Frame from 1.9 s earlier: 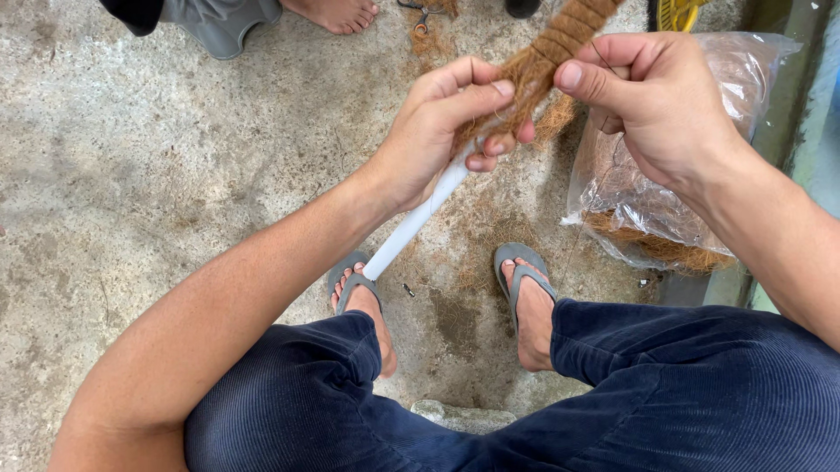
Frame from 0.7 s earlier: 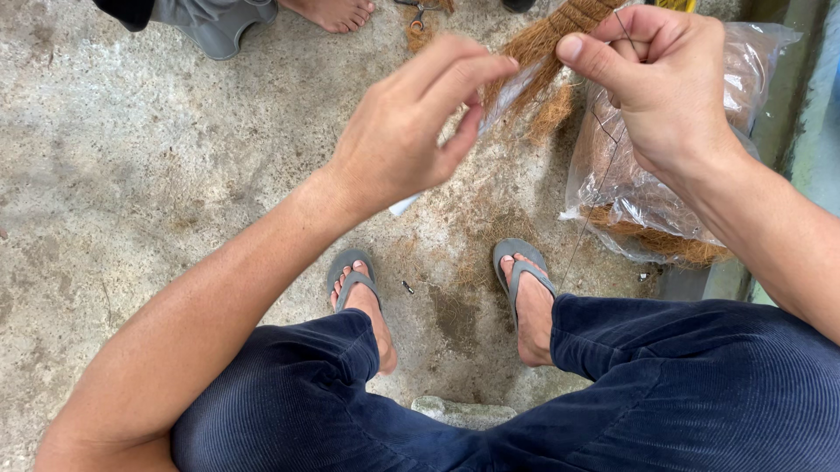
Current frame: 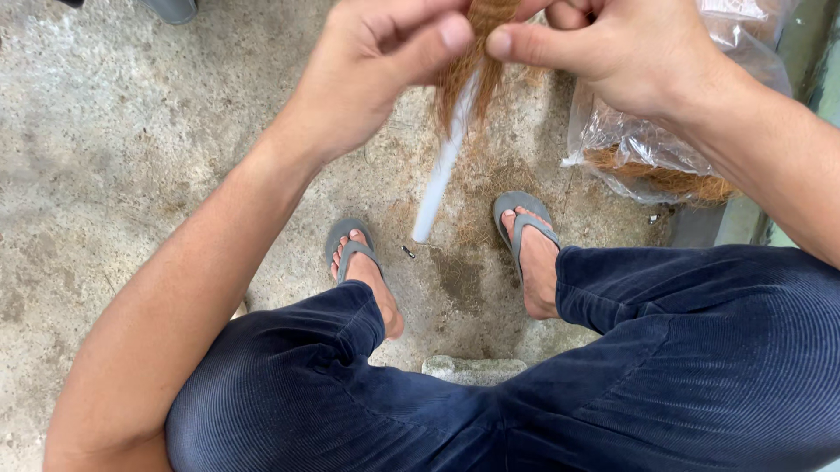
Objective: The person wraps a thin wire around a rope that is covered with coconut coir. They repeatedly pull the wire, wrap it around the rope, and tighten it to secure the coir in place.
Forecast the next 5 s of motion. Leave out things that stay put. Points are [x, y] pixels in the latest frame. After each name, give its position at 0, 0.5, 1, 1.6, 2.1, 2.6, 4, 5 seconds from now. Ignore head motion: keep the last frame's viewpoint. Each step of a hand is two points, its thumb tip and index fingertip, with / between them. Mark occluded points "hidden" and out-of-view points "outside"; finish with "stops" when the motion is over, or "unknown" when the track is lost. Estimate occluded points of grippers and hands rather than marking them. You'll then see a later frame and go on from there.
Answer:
coir-wrapped white pole: [480, 33] [445, 106] [406, 116] [372, 111] [382, 55] [419, 40] [421, 39] [403, 77]
thin dark wire: [555, 72] [482, 89] [438, 143] hidden hidden hidden hidden [465, 69]
small tuft of coir: hidden hidden hidden hidden outside [501, 164] [454, 114] hidden
left hand: [446, 29]/[473, 6] [447, 101]/[450, 81] [410, 151]/[404, 136] [384, 154]/[383, 151] [390, 77]/[392, 68] [429, 60]/[431, 23] [444, 72]/[418, 2] [427, 106]/[427, 33]
right hand: [499, 46]/[544, 48] [497, 42]/[489, 83] [474, 106]/[469, 147] [461, 53]/[459, 45] outside [519, 174]/[483, 106] [467, 99]/[476, 63] [512, 58]/[480, 69]

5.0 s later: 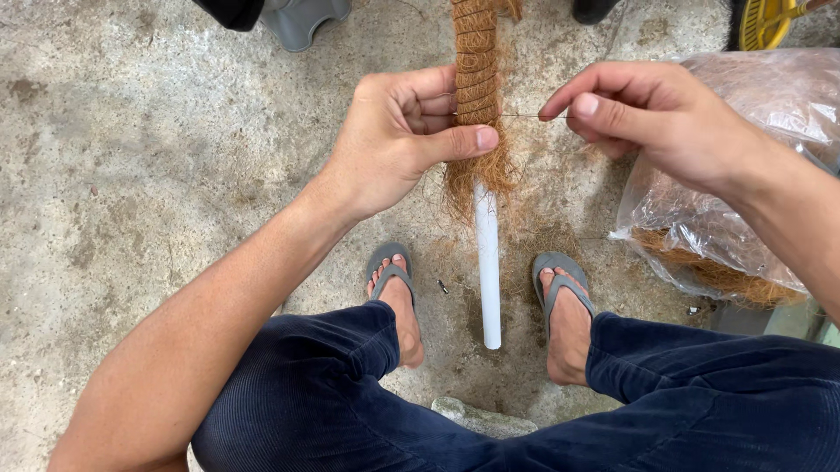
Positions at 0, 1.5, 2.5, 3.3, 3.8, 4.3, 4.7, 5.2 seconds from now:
coir-wrapped white pole: [476, 111] [510, 121] [549, 107] [558, 114] [605, 270] [544, 121] [489, 127] [491, 137]
thin dark wire: [528, 117] [542, 122] [595, 182] [596, 156] [622, 173] [550, 149] [516, 178] [511, 190]
left hand: [492, 138]/[504, 80] [515, 163]/[530, 95] [522, 100]/[557, 128] [539, 152]/[541, 169] [570, 287]/[558, 308] [521, 163]/[510, 154] [496, 150]/[470, 138] [492, 159]/[467, 158]
right hand: [572, 114]/[541, 120] [552, 130]/[564, 108] [550, 131]/[575, 123] [589, 131]/[588, 125] [635, 68]/[625, 66] [561, 165]/[547, 158] [561, 213]/[530, 198] [557, 220]/[535, 201]

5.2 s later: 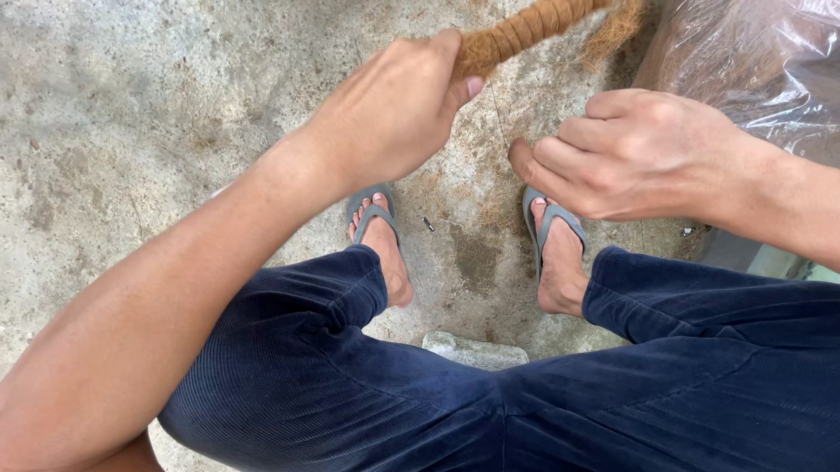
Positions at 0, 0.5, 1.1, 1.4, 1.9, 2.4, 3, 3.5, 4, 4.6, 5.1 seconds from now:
coir-wrapped white pole: [475, 52] [523, 132] [532, 149] [534, 149] [407, 133] outside outside outside outside outside outside
thin dark wire: [501, 121] [539, 104] [534, 117] [524, 112] [471, 103] [500, 62] outside hidden hidden hidden hidden
left hand: [477, 82]/[448, 83] [501, 159]/[488, 111] [525, 170]/[516, 126] [526, 173]/[532, 118] [432, 146]/[411, 131] outside/[351, 11] outside outside outside outside outside/[629, 18]
right hand: [556, 154]/[531, 133] [587, 74]/[556, 71] [556, 92]/[543, 83] [530, 97]/[519, 87] [656, 61]/[657, 60] [740, 87]/[738, 92] outside/[617, 45] outside outside outside [643, 2]/outside

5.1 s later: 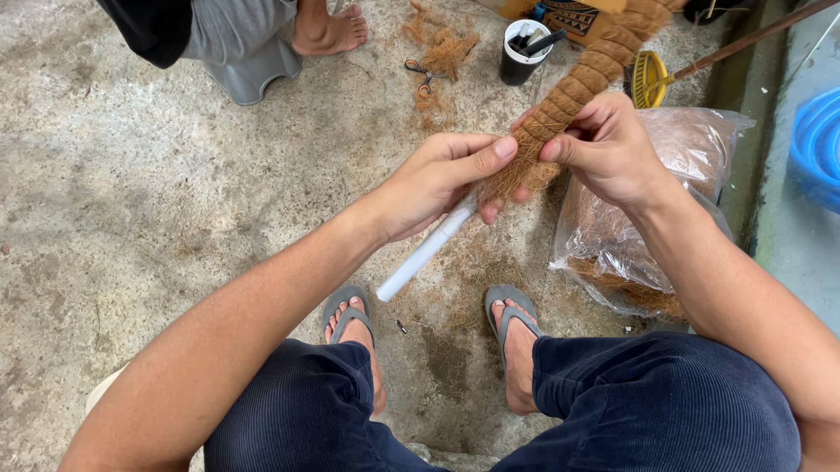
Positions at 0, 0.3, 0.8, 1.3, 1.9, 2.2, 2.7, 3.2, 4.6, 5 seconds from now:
coir-wrapped white pole: [538, 131] [554, 139] [576, 173] [508, 118] [498, 155] [502, 183] [519, 210] [501, 212] [501, 98] [504, 105]
thin dark wire: hidden [593, 143] [608, 132] [532, 141] [491, 200] [505, 191] [514, 179] [491, 184] [563, 82] [552, 94]
left hand: [507, 145]/[539, 157] [517, 162]/[527, 195] [528, 204]/[541, 210] [484, 153]/[504, 154] [471, 180]/[464, 156] [477, 198]/[470, 168] [494, 228]/[502, 189] [470, 219]/[488, 196] [472, 107]/[505, 91] [480, 117]/[504, 93]
right hand: [546, 149]/[527, 127] [557, 159]/[538, 120] [699, 36]/[663, 44] [555, 161]/[539, 158] [535, 233]/[512, 220] [539, 193]/[519, 183] [534, 161]/[527, 160] [505, 172]/[490, 169] [717, 55]/[684, 120] [628, 61]/[584, 94]

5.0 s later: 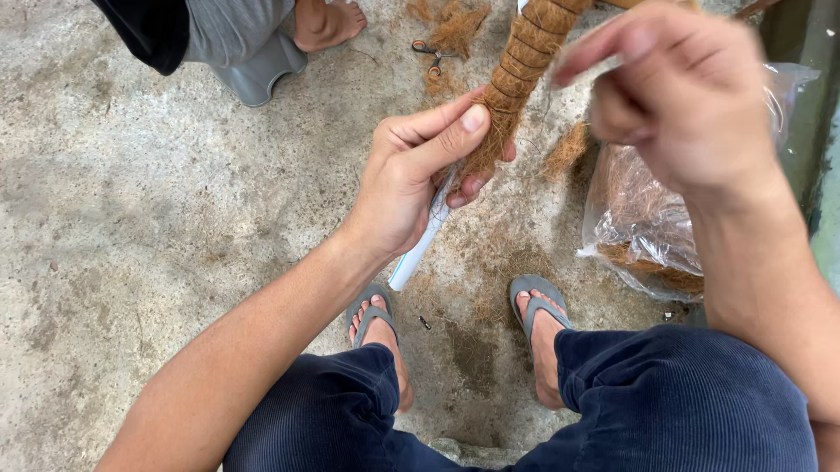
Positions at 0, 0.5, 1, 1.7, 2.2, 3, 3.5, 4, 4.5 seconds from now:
coir-wrapped white pole: [504, 102] [536, 109] [637, 168] [634, 147] [646, 248] [655, 332] [646, 193] [654, 123] [609, 135]
thin dark wire: [558, 87] [591, 105] [485, 281] hidden hidden hidden hidden hidden hidden
small tuft of coir: hidden hidden hidden hidden hidden hidden [517, 153] [581, 152] [538, 176]
left hand: [477, 119]/[505, 88] [501, 133]/[502, 103] [496, 234]/[502, 225] [408, 162]/[406, 155] [380, 165]/[380, 166] [438, 165]/[440, 166] [507, 152]/[514, 144] [567, 170]/[575, 153] [559, 188]/[554, 168]
right hand: [646, 43]/[594, 84] [542, 137]/[539, 107] [644, 203]/[612, 166] [644, 204]/[643, 189] [603, 258]/[605, 252] [605, 280]/[605, 276] [643, 217]/[635, 207] [647, 159]/[628, 150] [619, 159]/[581, 140]

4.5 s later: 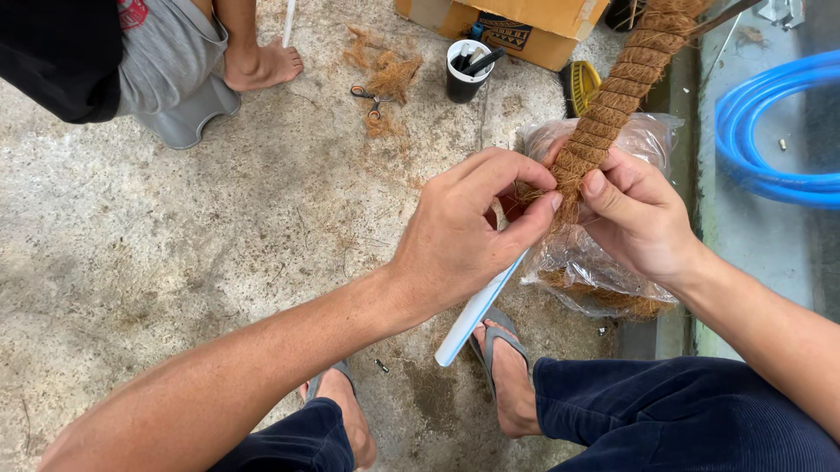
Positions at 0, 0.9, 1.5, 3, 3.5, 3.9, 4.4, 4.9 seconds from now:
coir-wrapped white pole: [581, 155] [606, 152] [574, 162] [579, 163] [588, 170] [599, 179] [597, 189] [600, 291]
thin dark wire: hidden hidden hidden hidden [664, 159] [585, 151] [583, 162] [594, 237]
small tuft of coir: [532, 194] [513, 188] [544, 202] [542, 199] hidden hidden hidden hidden
left hand: [552, 205]/[546, 185] [492, 203]/[499, 182] [539, 193]/[537, 177] [532, 191]/[528, 156] [543, 192]/[561, 191] [542, 185]/[545, 236] [554, 232]/[530, 259] [548, 312]/[508, 300]
right hand: [596, 176]/[553, 160] [599, 175]/[579, 151] [559, 199]/[546, 173] [561, 189]/[551, 172] [571, 196]/[561, 169] [572, 209]/[562, 179] [573, 223]/[562, 185] [588, 208]/[573, 212]

